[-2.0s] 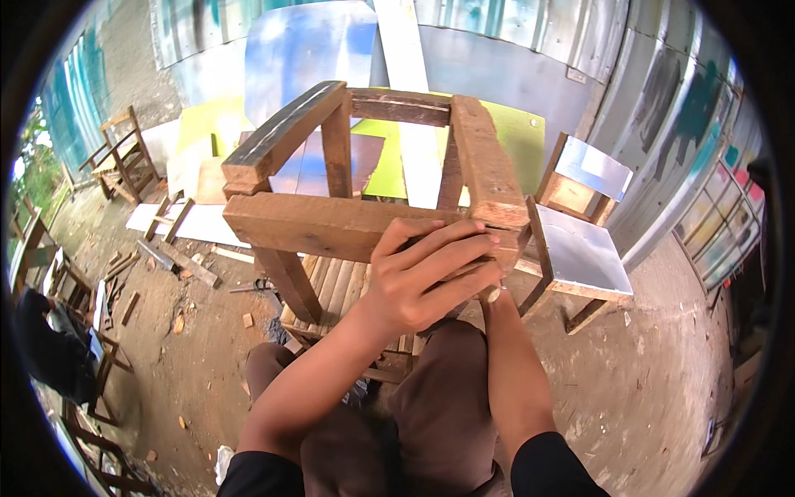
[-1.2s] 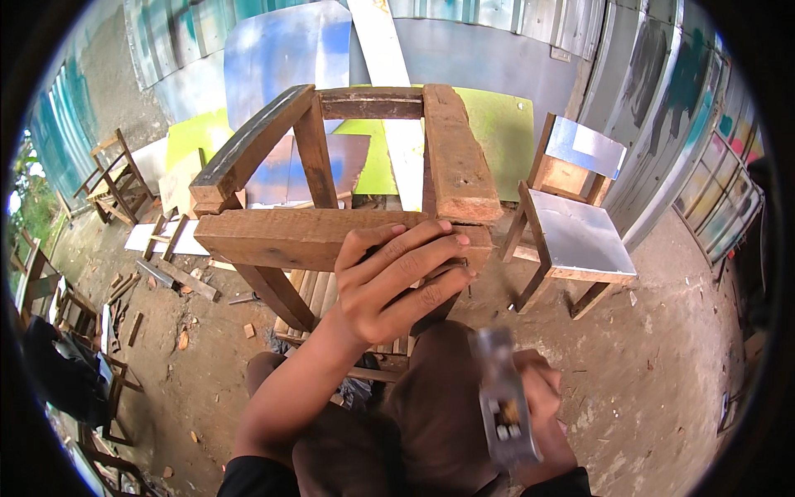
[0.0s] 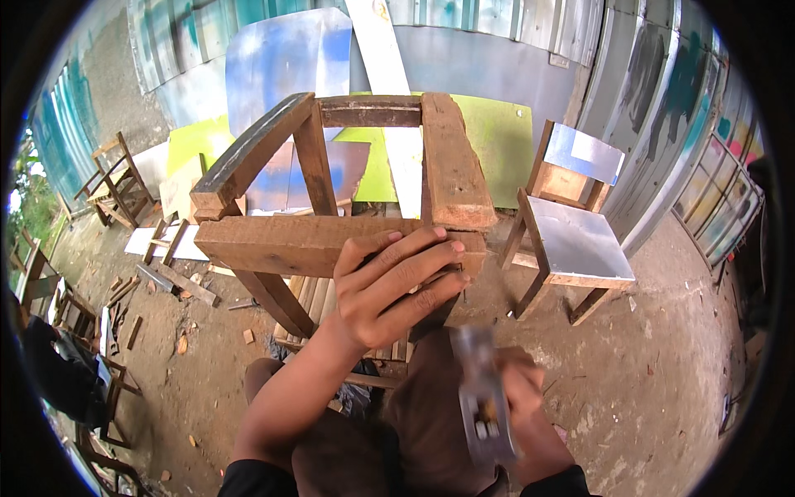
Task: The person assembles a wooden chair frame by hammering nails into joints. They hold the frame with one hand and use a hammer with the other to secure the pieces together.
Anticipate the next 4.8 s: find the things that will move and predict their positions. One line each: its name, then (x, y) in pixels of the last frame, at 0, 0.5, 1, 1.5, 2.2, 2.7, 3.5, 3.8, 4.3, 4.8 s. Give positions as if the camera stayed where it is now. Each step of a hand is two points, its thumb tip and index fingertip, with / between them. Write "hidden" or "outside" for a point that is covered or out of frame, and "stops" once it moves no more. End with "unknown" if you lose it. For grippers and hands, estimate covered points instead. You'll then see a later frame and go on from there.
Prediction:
claw hammer with wooden handle: (484, 398) (490, 398) (540, 366) (525, 362) (556, 360) (474, 392) (369, 396) (369, 392) (374, 391) (363, 398)
wooden chair frame: (348, 211) (346, 210) (346, 211) (344, 209) (370, 240) stops
left hand: (446, 280)/(457, 278) (444, 279)/(455, 273) (446, 275)/(454, 280) (442, 266)/(449, 269) (316, 324)/(318, 317) (243, 340)/(247, 334) (299, 398)/(299, 400) (300, 399)/(300, 403) (294, 398)/(295, 403) (300, 372)/(302, 375)
right hand: (474, 381)/(477, 362) (477, 389)/(478, 360) (510, 387)/(497, 360) (527, 349)/(481, 358) (561, 381)/(525, 360) (502, 385)/(464, 420) (370, 406)/(365, 424) (371, 396)/(365, 415) (374, 398)/(372, 417) (360, 399)/(359, 419)

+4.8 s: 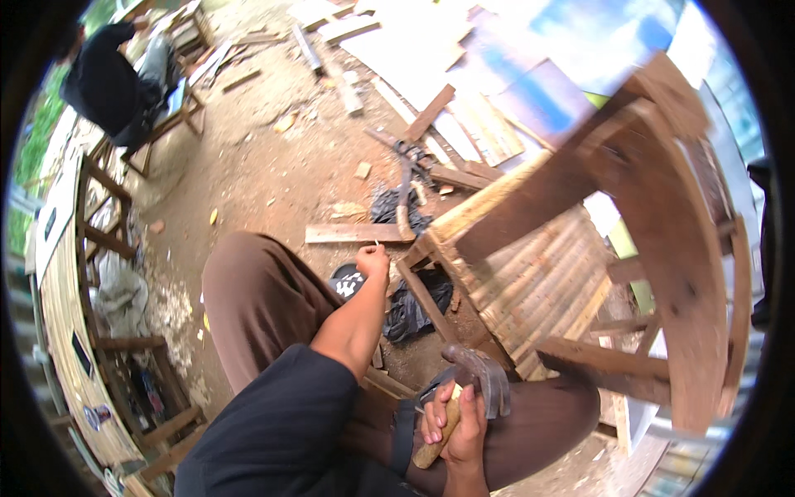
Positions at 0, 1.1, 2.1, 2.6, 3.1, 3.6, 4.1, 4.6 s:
claw hammer with wooden handle: (472, 385) (541, 456) (533, 457) (533, 455) (542, 496) (599, 485) (581, 485) outside
wooden chair frame: (621, 248) (595, 171) (601, 181) (607, 187) (617, 198) (633, 210) (640, 220) (651, 228)
metal nail: (376, 244) hidden hidden (673, 427) (671, 423) (674, 431) stops
left hand: (380, 244)/(377, 247) (668, 426)/(678, 437) (665, 417)/(671, 426) (674, 405)/(679, 419) (675, 405)/(680, 416) (676, 417)/(686, 422) stops
right hand: (470, 386)/(443, 397) (536, 459)/(509, 459) (529, 455)/(502, 459) (528, 456)/(498, 454) outside/(525, 473) (600, 492)/(597, 456) (576, 472)/(583, 456) (584, 476)/(589, 453)

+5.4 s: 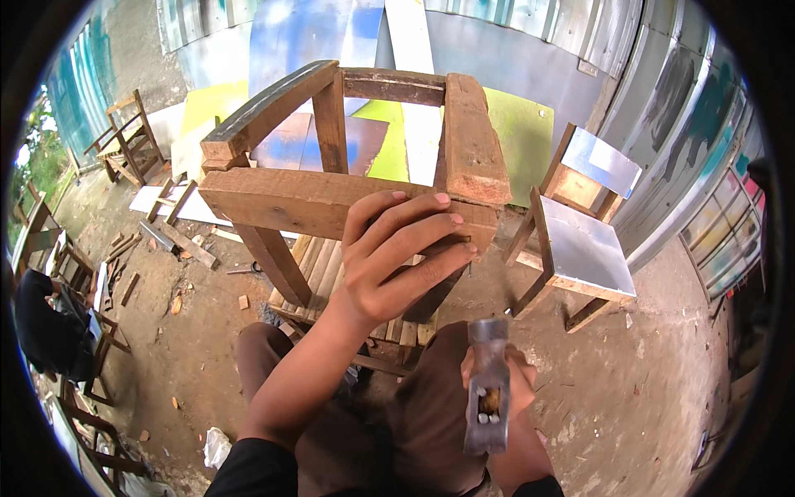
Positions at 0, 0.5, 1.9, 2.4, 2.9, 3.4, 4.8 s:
claw hammer with wooden handle: (488, 391) (509, 382) (531, 364) (562, 350) (514, 338) (526, 342) (561, 334)
wooden chair frame: (358, 180) (359, 179) (356, 187) (369, 184) (381, 184) (391, 201) (411, 219)
metal nail: (471, 266) (472, 266) (474, 258) (474, 258) (449, 272) hidden hidden
left hand: (453, 249)/(461, 252) (457, 250)/(464, 252) (408, 329)/(407, 291) (397, 253)/(422, 261) (412, 258)/(436, 267) (412, 271)/(416, 292) (407, 399)/(407, 401)
right hand: (461, 382)/(468, 363) (496, 395)/(475, 365) (508, 378)/(483, 355) (485, 320)/(524, 290) (464, 285)/(475, 266) (489, 303)/(493, 286) (561, 320)/(564, 301)

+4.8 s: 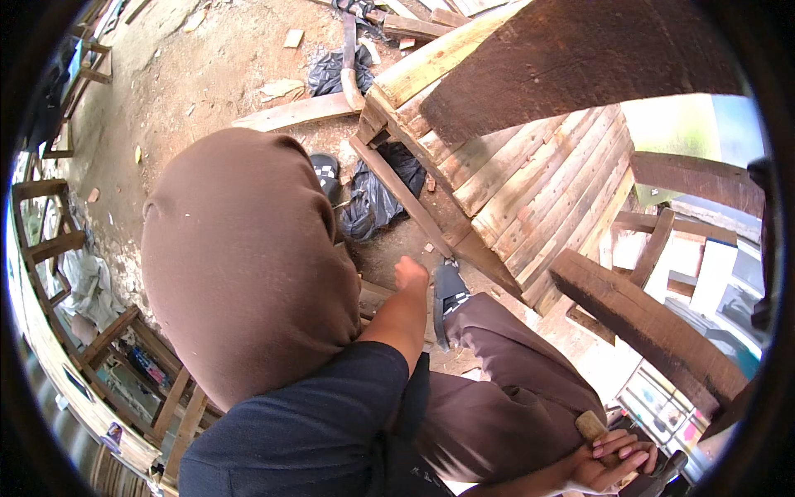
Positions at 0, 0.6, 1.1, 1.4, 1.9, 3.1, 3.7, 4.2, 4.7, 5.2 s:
claw hammer with wooden handle: (631, 460) (628, 464) (626, 473) (619, 488) (615, 493) (633, 487) hidden hidden outside (634, 479)
wooden chair frame: (634, 162) (634, 162) (634, 162) (634, 162) (634, 162) (635, 78) (618, 77) (611, 93) (624, 84) (616, 80)
left hand: (415, 265)/(411, 264) (421, 260)/(415, 263) (428, 250)/(420, 251) (421, 237)/(415, 241) (407, 246)/(391, 237) (637, 193)/(622, 203) (612, 227)/(607, 229) (609, 237)/(610, 235) (600, 238)/(608, 233) (596, 213)/(602, 214)
right hand: (643, 459)/(654, 441) (640, 456)/(647, 444) (632, 458)/(645, 442) (626, 471)/(640, 460) (628, 470)/(631, 458) (659, 461)/(674, 444) unknown

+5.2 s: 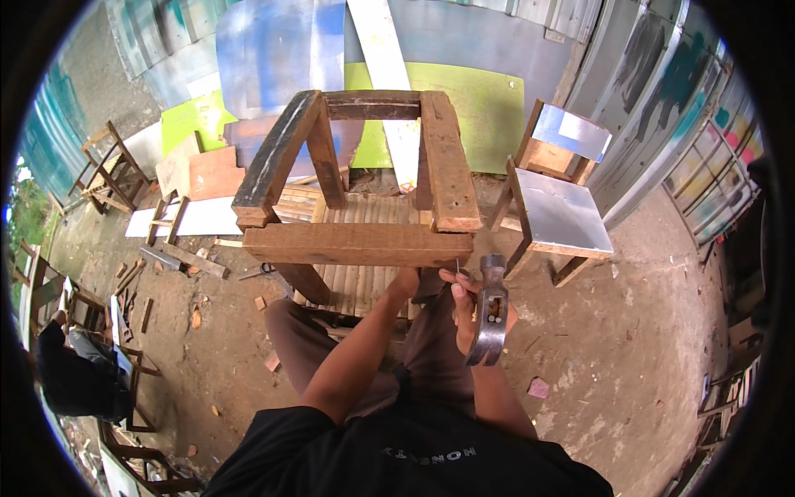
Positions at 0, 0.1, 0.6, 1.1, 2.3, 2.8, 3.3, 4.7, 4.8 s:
claw hammer with wooden handle: (489, 312) (490, 312) (485, 311) (488, 317) (490, 314) (489, 314) (498, 312) (463, 334) (463, 340)
left hand: (419, 253)/(429, 246) (420, 253)/(429, 247) (422, 257)/(431, 249) (423, 261)/(432, 254) (421, 267)/(426, 257) (397, 269)/(407, 248) (440, 268)/(453, 282) (456, 263)/(467, 274) (455, 263)/(468, 273)
right hand: (454, 286)/(456, 277) (455, 285)/(457, 277) (450, 287)/(454, 277) (454, 291)/(460, 281) (452, 288)/(456, 278) (452, 286)/(456, 277) (456, 290)/(465, 280) (445, 327)/(455, 317) (447, 329)/(456, 318)

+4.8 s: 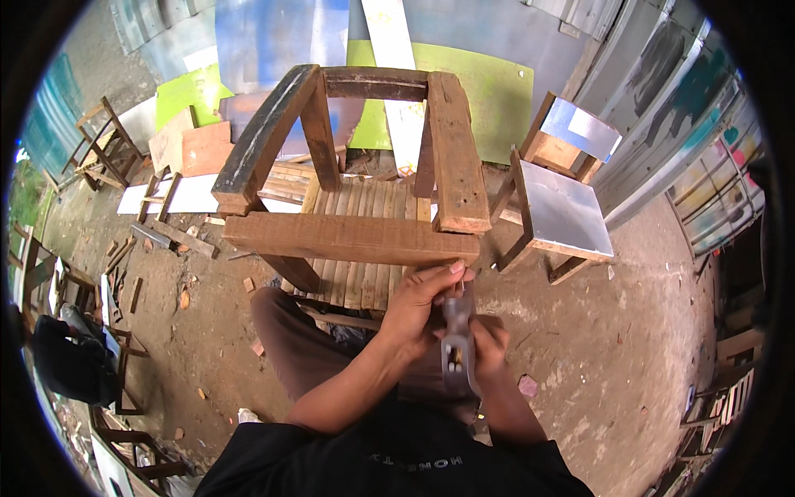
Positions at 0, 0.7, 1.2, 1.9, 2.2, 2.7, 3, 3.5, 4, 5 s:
claw hammer with wooden handle: (458, 345) (482, 328) (480, 326) (488, 325) (481, 320) (471, 311) (465, 309) (470, 317) (494, 323) (479, 351)
metal nail: (462, 282) (462, 275) (457, 270) (461, 270) (468, 266) (465, 261) (461, 260) (464, 261) (473, 266) (465, 272)
left hand: (457, 264)/(469, 276) (451, 261)/(462, 275) (426, 292)/(400, 249) (452, 260)/(433, 220) (451, 248)/(453, 238) (450, 257)/(423, 234) (441, 262)/(411, 261) (450, 265)/(455, 262) (458, 267)/(464, 267) (444, 268)/(458, 261)
right hand: (442, 332)/(452, 322) (449, 291)/(464, 280) (446, 289)/(456, 277) (458, 282)/(468, 279) (470, 270)/(475, 271) (465, 270)/(474, 270) (466, 276)/(471, 271) (465, 282)/(468, 268) (463, 279)/(473, 271) (425, 389)/(464, 335)

